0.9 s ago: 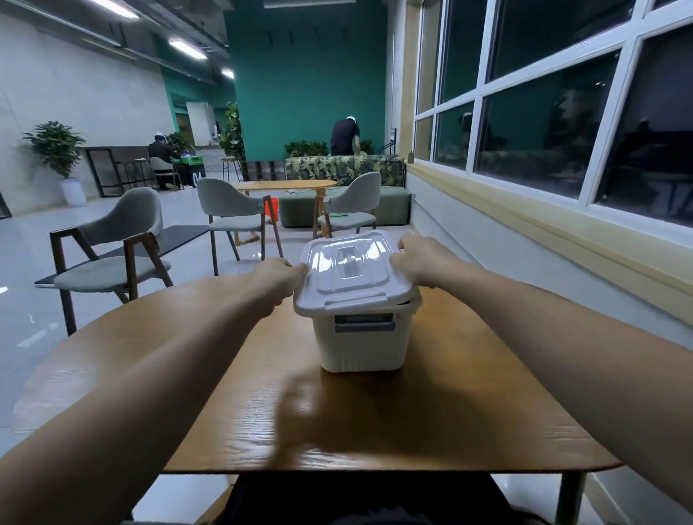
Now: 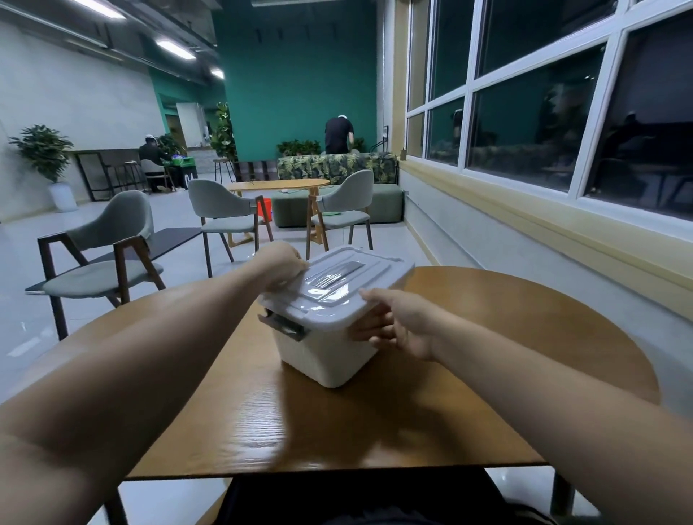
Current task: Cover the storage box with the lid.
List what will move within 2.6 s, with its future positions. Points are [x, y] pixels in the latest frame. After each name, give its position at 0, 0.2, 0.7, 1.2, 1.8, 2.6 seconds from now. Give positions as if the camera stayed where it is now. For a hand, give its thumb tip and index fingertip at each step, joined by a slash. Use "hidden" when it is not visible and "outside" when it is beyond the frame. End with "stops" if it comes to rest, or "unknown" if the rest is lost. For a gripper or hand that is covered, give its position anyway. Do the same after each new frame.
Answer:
translucent plastic lid: [339, 283] [341, 284] [347, 283] [337, 282] [340, 279] [344, 264]
white storage box marked A: [336, 334] [341, 332] [344, 329] [341, 331] [343, 326] [345, 307]
left hand: [308, 262]/[298, 273] [307, 271]/[303, 272] [327, 257]/[319, 246] [278, 286]/[275, 287] [278, 285]/[275, 279] [324, 279]/[310, 262]
right hand: [358, 296]/[360, 315] [329, 302]/[327, 337] [316, 301]/[314, 331] [388, 263]/[403, 263] [404, 273]/[401, 277] [370, 268]/[387, 257]

